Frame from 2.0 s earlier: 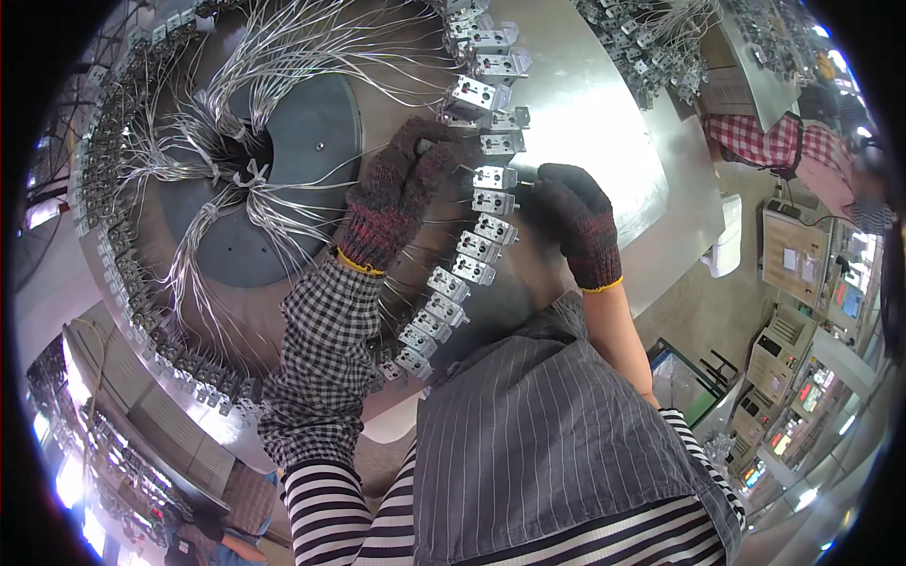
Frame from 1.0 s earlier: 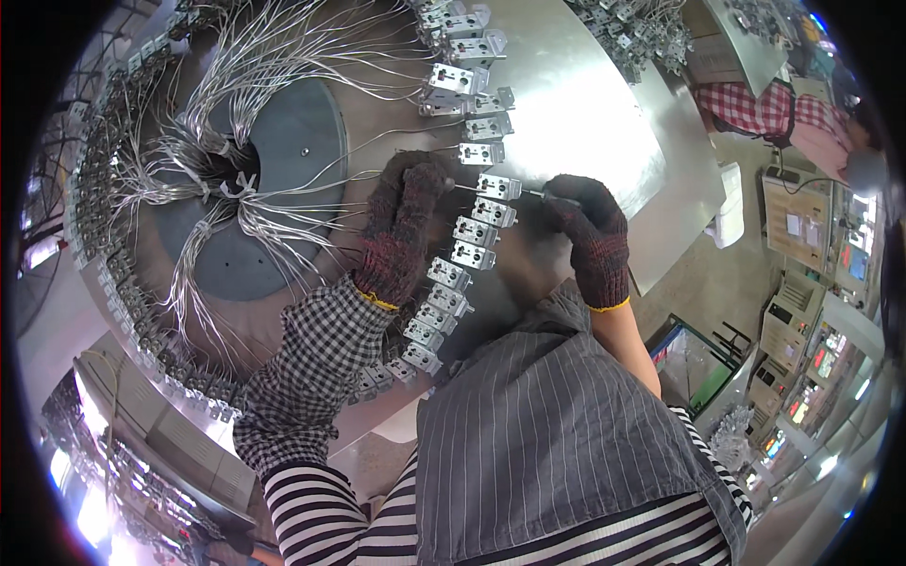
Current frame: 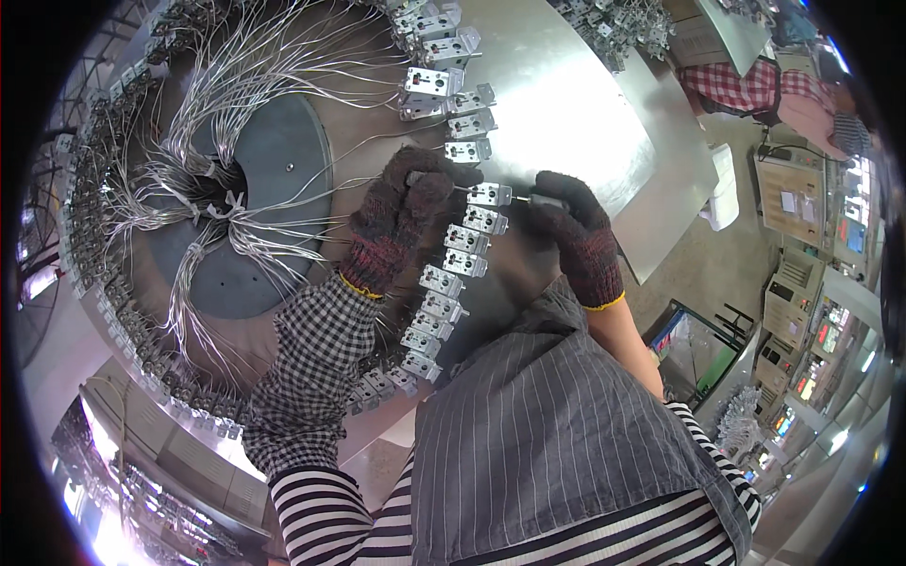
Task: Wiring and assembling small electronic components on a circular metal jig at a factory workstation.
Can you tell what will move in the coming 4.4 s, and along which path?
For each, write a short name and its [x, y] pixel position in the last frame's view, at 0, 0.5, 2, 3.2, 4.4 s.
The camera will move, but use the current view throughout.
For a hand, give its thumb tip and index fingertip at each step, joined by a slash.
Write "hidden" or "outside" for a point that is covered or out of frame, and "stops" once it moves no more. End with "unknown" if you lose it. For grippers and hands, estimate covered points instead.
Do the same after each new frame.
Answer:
slim metal screwdriver: [442, 184] [441, 185] [444, 178] [417, 184] [455, 203]
gray-handled adjusting driver: [544, 201] [533, 204] [537, 201] [550, 222] [538, 231]
metal thermostat with capillary wire: [490, 194] [489, 194] [490, 192] [481, 174] [481, 174]
left hand: [435, 177]/[447, 171] [440, 182]/[448, 172] [443, 173]/[450, 166] [406, 175]/[425, 163] [437, 186]/[456, 186]
right hand: [547, 207]/[540, 186] [542, 215]/[533, 198] [549, 209]/[546, 189] [549, 230]/[555, 206] [555, 242]/[549, 227]

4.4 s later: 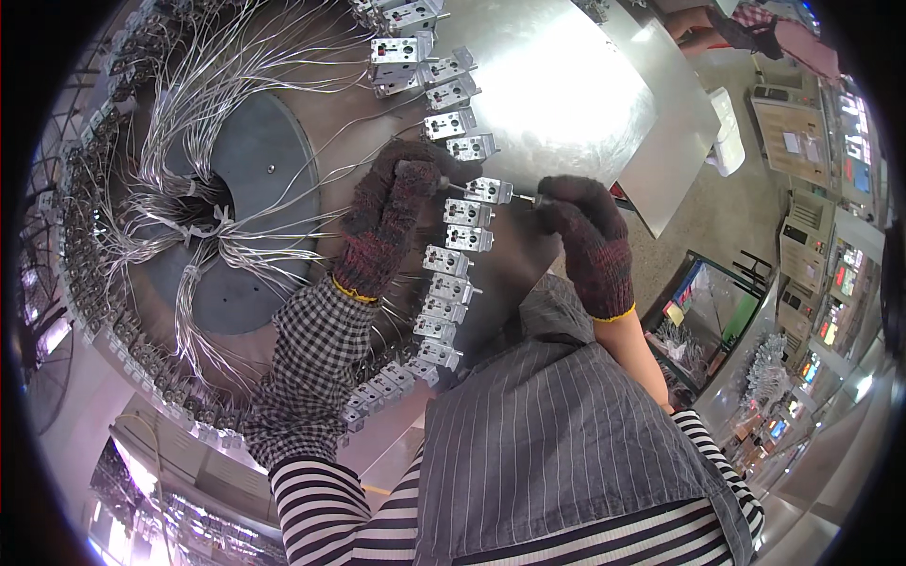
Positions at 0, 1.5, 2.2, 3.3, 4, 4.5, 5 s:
slim metal screwdriver: [442, 183] [490, 142] [489, 154] [440, 192] [489, 175] [538, 165] [561, 166]
gray-handled adjusting driver: [541, 200] [576, 184] [578, 191] [548, 208] [576, 201] [613, 193] [636, 190]
metal thermostat with capillary wire: [487, 190] [503, 179] [498, 187] [477, 171] stops
metal thermostat with capillary wire: [467, 214] [467, 214] [467, 214] [475, 204] [479, 198] [505, 191] [538, 181]
left hand: [417, 167]/[440, 163] [470, 124]/[484, 125] [465, 134]/[487, 141] [418, 179]/[428, 179] [477, 163]/[483, 162] [555, 149]/[517, 148] [580, 153]/[543, 150]
right hand: [562, 209]/[553, 192] [590, 200]/[586, 173] [595, 199]/[582, 180] [561, 217]/[555, 198] [582, 208]/[576, 187] [611, 203]/[606, 180] [636, 199]/[633, 181]

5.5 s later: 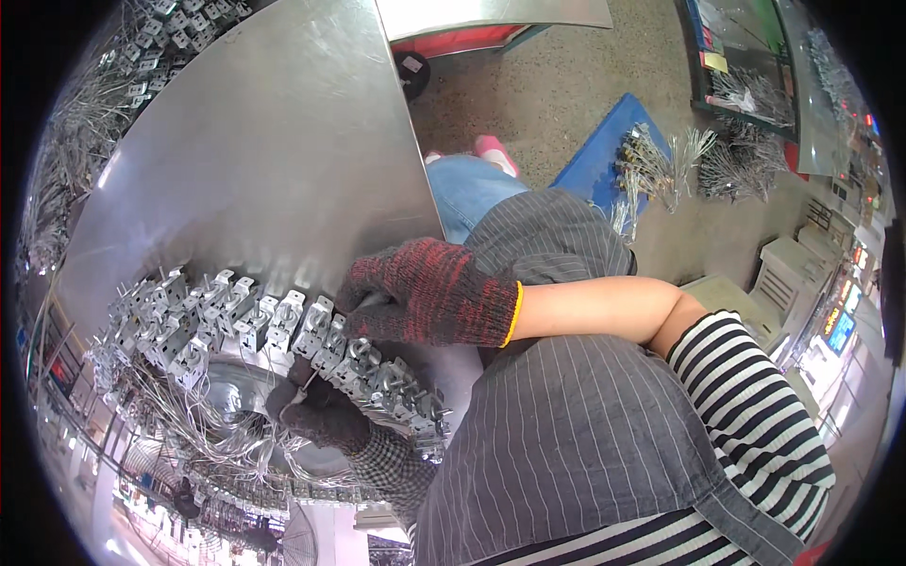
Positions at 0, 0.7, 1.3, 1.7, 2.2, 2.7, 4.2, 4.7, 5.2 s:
slim metal screwdriver: [300, 395] [303, 405] [289, 436] [285, 450] [292, 460] [285, 463] hidden [97, 435] [101, 436]
gray-handled adjusting driver: [368, 303] [363, 321] [340, 379] [327, 408] [326, 414] [326, 417] [87, 418] [75, 374] [88, 404]
metal thermostat with capillary wire: [331, 350] [333, 373] [273, 487] [266, 505] [277, 499] [281, 494] [93, 492] stops
metal thermostat with capillary wire: [361, 378] [361, 378] [361, 378] [361, 378] [361, 378] [361, 378] [99, 352] [101, 326] [101, 338]
left hand: [279, 416]/[287, 383] [287, 427]/[290, 388] [272, 459]/[277, 423] [272, 469]/[275, 438] [281, 472]/[285, 450] [276, 476]/[274, 451] [197, 502]/[195, 500] [99, 447]/[94, 426] [104, 446]/[99, 431]
right hand: [358, 335]/[354, 306] [371, 347]/[351, 314] [348, 394]/[328, 375] [343, 414]/[314, 398] [325, 416]/[318, 395] [330, 425]/[317, 404] [94, 422]/[85, 419] [83, 395]/[82, 366] [98, 423]/[100, 400]

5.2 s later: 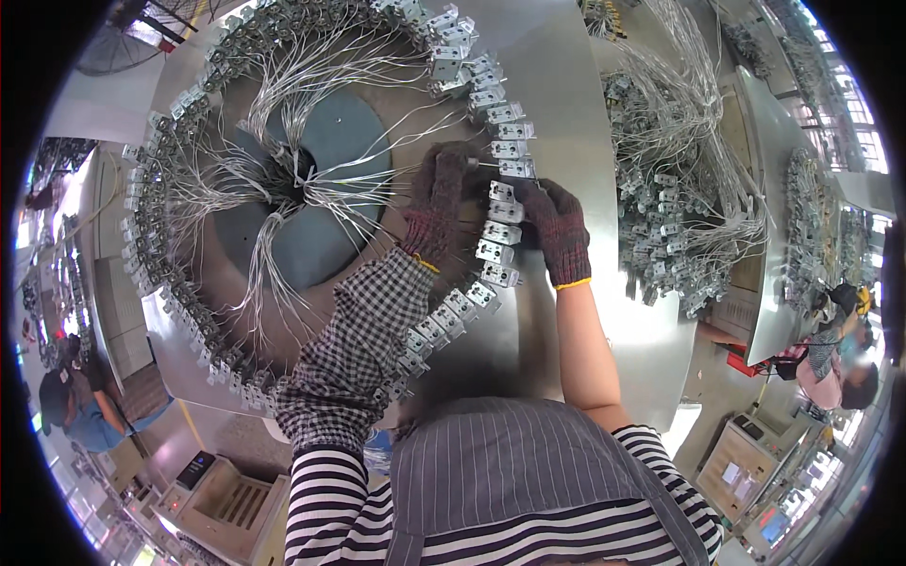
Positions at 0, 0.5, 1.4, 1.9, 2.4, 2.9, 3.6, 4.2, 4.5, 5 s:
slim metal screwdriver: [473, 163] [465, 168] [477, 184] [479, 185] [479, 183] [482, 181] [477, 176] [485, 177] [478, 176] [478, 173]
gray-handled adjusting driver: [538, 184] [539, 191] [557, 209] [556, 207] [563, 208] [559, 204] [560, 206] [565, 204] [560, 203] [572, 207]
metal thermostat with capillary wire: [517, 168] [508, 184] [512, 197] [514, 198] [519, 199] stops
left hand: [450, 154]/[466, 151] [439, 160]/[464, 156] [459, 173]/[472, 169] [468, 176]/[479, 172] [478, 176]/[489, 176] [488, 177]/[492, 174] [477, 169]/[486, 167] [493, 172]/[500, 170] [484, 172]/[492, 168] [480, 168]/[486, 166]
right hand: [516, 189]/[518, 190] [516, 194]/[523, 173] [569, 213]/[567, 200] [568, 209]/[564, 196] [573, 211]/[569, 200] [572, 205]/[567, 192] [573, 208]/[570, 198] [576, 201]/[571, 191] [571, 204]/[564, 197] [571, 211]/[572, 196]

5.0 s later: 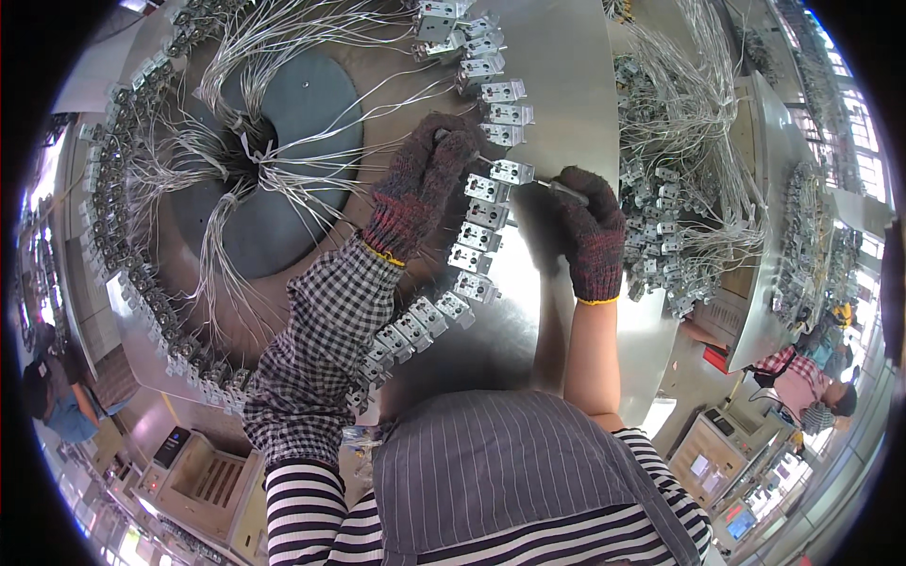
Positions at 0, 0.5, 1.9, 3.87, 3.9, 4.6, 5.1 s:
slim metal screwdriver: [462, 146] [464, 148] [451, 168] [454, 167] stops
gray-handled adjusting driver: [565, 191] [555, 187] [548, 206] stops
left hand: [464, 141]/[471, 138] [464, 137]/[478, 135] [444, 160]/[455, 152] [461, 165]/[466, 156] [461, 162]/[465, 153] [449, 151]/[462, 147] [443, 146]/[458, 145]
right hand: [564, 194]/[565, 178] [564, 191]/[563, 178] [547, 216]/[553, 190] [552, 212]/[552, 191] stops

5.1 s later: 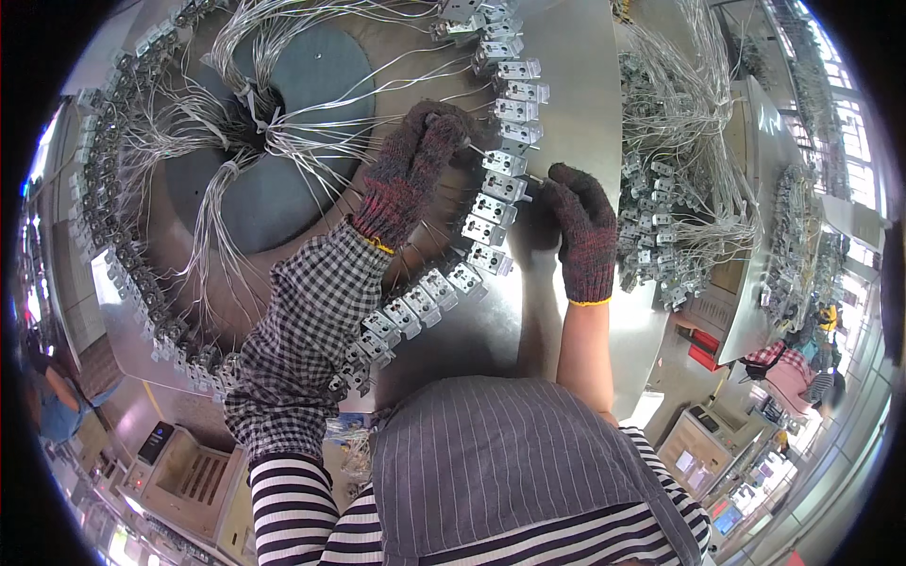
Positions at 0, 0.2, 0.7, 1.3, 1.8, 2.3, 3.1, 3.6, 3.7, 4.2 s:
slim metal screwdriver: [459, 137] [462, 138] [465, 165] [474, 163] [477, 163] [479, 164] [479, 164] [476, 163] [477, 162] [483, 163]
gray-handled adjusting driver: [549, 184] [557, 188] [563, 207] [558, 211] [555, 214] [566, 218] [565, 218] [554, 213] [556, 215] [565, 220]
metal thermostat with capillary wire: [504, 163] [504, 162] [506, 144] stops
metal thermostat with capillary wire: [503, 187] [503, 187] [515, 181] [514, 187] [515, 191] [521, 192] stops
left hand: [451, 122]/[465, 123] [451, 120]/[464, 122] [447, 150]/[461, 152] [467, 142]/[487, 153] [477, 157]/[487, 156] [484, 155]/[494, 159] [483, 156]/[491, 158] [481, 154]/[488, 153] [477, 148]/[487, 148] [488, 154]/[495, 156]
right hand: [554, 193]/[558, 173] [553, 195]/[558, 176] [568, 216]/[575, 199] [563, 219]/[566, 198] [562, 223]/[561, 202] [568, 222]/[570, 202] [566, 226]/[568, 204] [564, 221]/[558, 206] [564, 223]/[561, 210] [568, 225]/[571, 206]

